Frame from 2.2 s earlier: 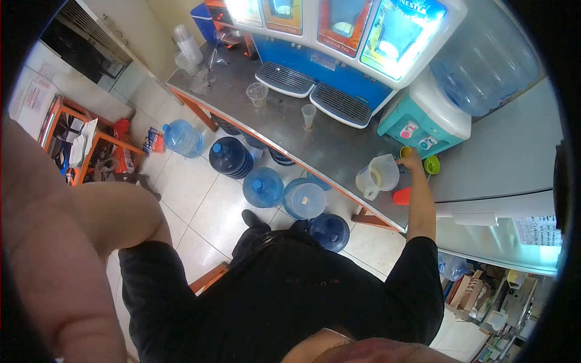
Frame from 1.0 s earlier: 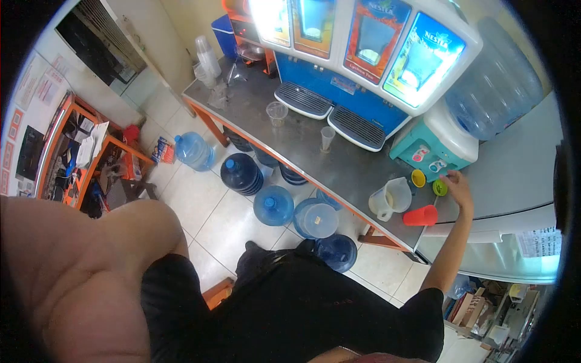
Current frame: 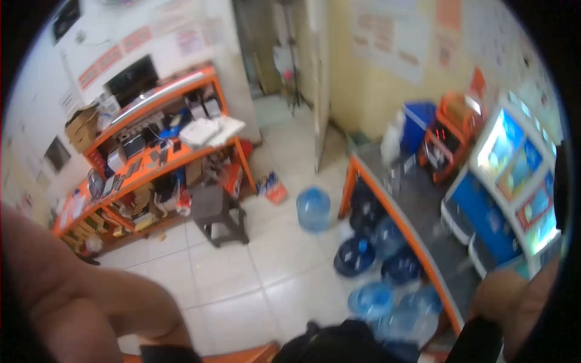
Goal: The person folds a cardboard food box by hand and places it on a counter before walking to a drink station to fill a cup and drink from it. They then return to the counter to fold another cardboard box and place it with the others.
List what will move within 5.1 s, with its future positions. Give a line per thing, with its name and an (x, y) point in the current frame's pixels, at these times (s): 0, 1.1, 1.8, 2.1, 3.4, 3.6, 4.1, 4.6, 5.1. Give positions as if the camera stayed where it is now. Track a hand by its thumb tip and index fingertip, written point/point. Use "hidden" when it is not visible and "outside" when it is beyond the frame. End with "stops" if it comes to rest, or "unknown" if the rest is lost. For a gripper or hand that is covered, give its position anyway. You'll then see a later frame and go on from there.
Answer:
left hand: (76, 268)/(17, 221) (85, 142)/(71, 137) (97, 119)/(88, 117) (115, 103)/(106, 99) (180, 160)/(180, 165) (175, 162)/(179, 164) (186, 189)/(187, 193) (184, 191)/(188, 194) (180, 147)/(183, 149)

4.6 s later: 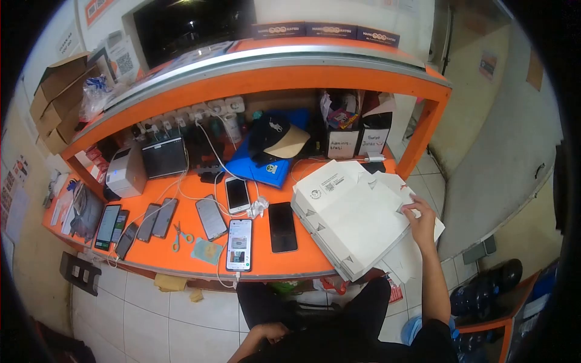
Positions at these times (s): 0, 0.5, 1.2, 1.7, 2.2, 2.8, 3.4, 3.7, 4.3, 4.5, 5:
orange and navy cardboard food box: (356, 213) (354, 213) (326, 188) (318, 210) (346, 210) (343, 221) (322, 264) (307, 243) (202, 287) (193, 281) (214, 293)
left hand: (285, 335)/(291, 336) (335, 308)/(339, 306) (360, 221)/(364, 214) (367, 236)/(368, 231) (370, 237)/(365, 205) (372, 233)/(360, 227) (348, 256)/(336, 225) (333, 270)/(318, 214) (251, 308)/(245, 291) (210, 319)/(195, 302) (244, 315)/(225, 299)
right hand: (408, 206)/(410, 204) (407, 214)/(415, 207) (386, 267)/(394, 255) (380, 260)/(384, 242) (377, 251)/(390, 251) (380, 240)/(394, 245) (362, 270)/(391, 235) (331, 271)/(344, 242) (272, 308)/(251, 303) (266, 311)/(249, 304) (280, 326)/(274, 315)

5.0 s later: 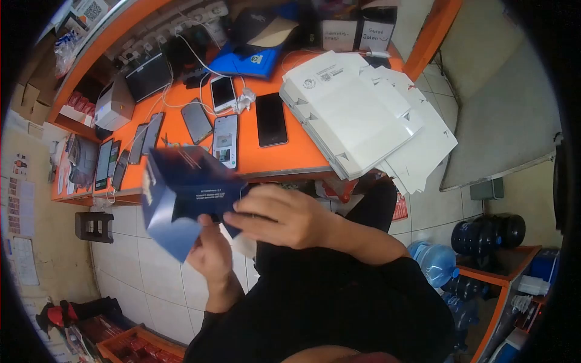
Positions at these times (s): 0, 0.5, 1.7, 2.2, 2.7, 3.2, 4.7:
orange and navy cardboard food box: (191, 198) (224, 196) (303, 183) (334, 205) (323, 183) (313, 179) (316, 218)
left hand: (205, 215)/(186, 197) (235, 229)/(222, 203) (299, 251)/(290, 185) (283, 247)/(324, 150) (304, 229)/(315, 164) (314, 221)/(319, 168) (274, 213)/(283, 183)
right hand: (249, 229)/(235, 211) (253, 221)/(254, 197) (333, 204)/(322, 152) (397, 179)/(364, 163) (368, 186)/(348, 185) (352, 200)/(325, 184) (350, 228)/(357, 194)

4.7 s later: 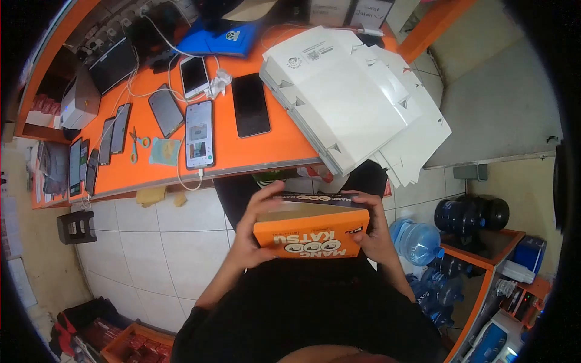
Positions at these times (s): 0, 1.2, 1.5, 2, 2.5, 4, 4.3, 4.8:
left hand: (265, 228)/(271, 190) (274, 210)/(269, 197) (278, 215)/(277, 193) (281, 224)/(278, 213) (277, 212)/(269, 207) (259, 141)/(253, 158) (260, 134)/(255, 149) (260, 133)/(256, 145)
right hand: (348, 236)/(354, 197) (356, 203)/(354, 193) (357, 207)/(351, 202) (350, 219)/(346, 215) (351, 214)/(345, 207) unknown

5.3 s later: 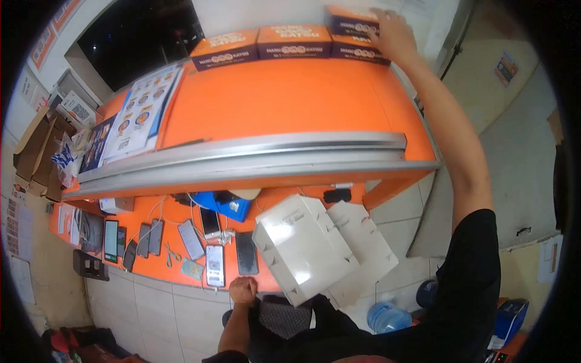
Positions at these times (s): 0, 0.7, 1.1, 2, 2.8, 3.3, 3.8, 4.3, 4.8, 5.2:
orange and navy cardboard food box: (354, 23) hidden hidden hidden hidden hidden hidden (489, 185) stops
orange and navy cardboard food box: hidden (309, 248) (310, 251) (316, 267) (330, 281) (325, 287) (317, 315) (279, 282) (307, 292) (300, 301)
left hand: (252, 278)/(251, 283) (338, 286)/(333, 267) (326, 261)/(323, 253) (340, 287)/(339, 282) (352, 306)/(347, 291) (337, 294)/(326, 289) (342, 305)/(336, 295) (329, 320)/(324, 301) (298, 317)/(309, 304) (321, 318)/(323, 313)
right hand: (374, 28)/(374, 10) (354, 264)/(357, 261) (353, 285)/(353, 282) (362, 318)/(365, 308) (364, 307)/(375, 297) (361, 300)/(376, 300) (350, 322)/(363, 303) (350, 314)/(335, 298) (334, 323)/(328, 312) (343, 317)/(344, 300)

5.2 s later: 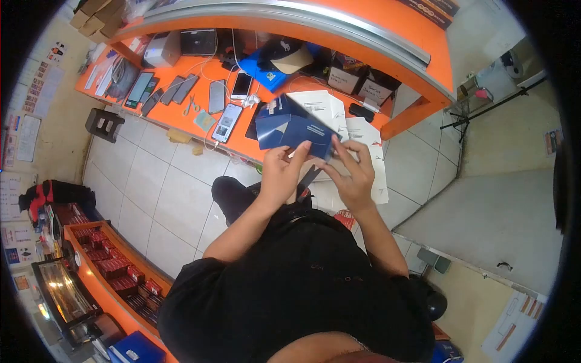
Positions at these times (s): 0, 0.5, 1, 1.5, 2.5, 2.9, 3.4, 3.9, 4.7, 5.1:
orange and navy cardboard food box: (295, 132) (296, 150) (314, 133) (313, 137) (314, 139) (307, 138) (339, 173) (315, 210) (325, 181) (331, 170)
left hand: (307, 145)/(310, 148) (310, 151)/(310, 150) (292, 130)/(298, 123) (287, 129)/(293, 137) (299, 134)/(292, 134) (306, 141)/(302, 134) (292, 175)/(312, 100) (283, 219)/(331, 169) (303, 216)/(324, 153) (316, 206)/(321, 142)
right hand: (326, 162)/(336, 136) (319, 171)/(325, 150) (328, 157)/(332, 151) (338, 155)/(332, 139) (333, 145)/(333, 127) (316, 153)/(322, 129) (367, 175)/(356, 128) (392, 168)/(362, 151) (390, 169)/(377, 167) (385, 169)/(366, 164)

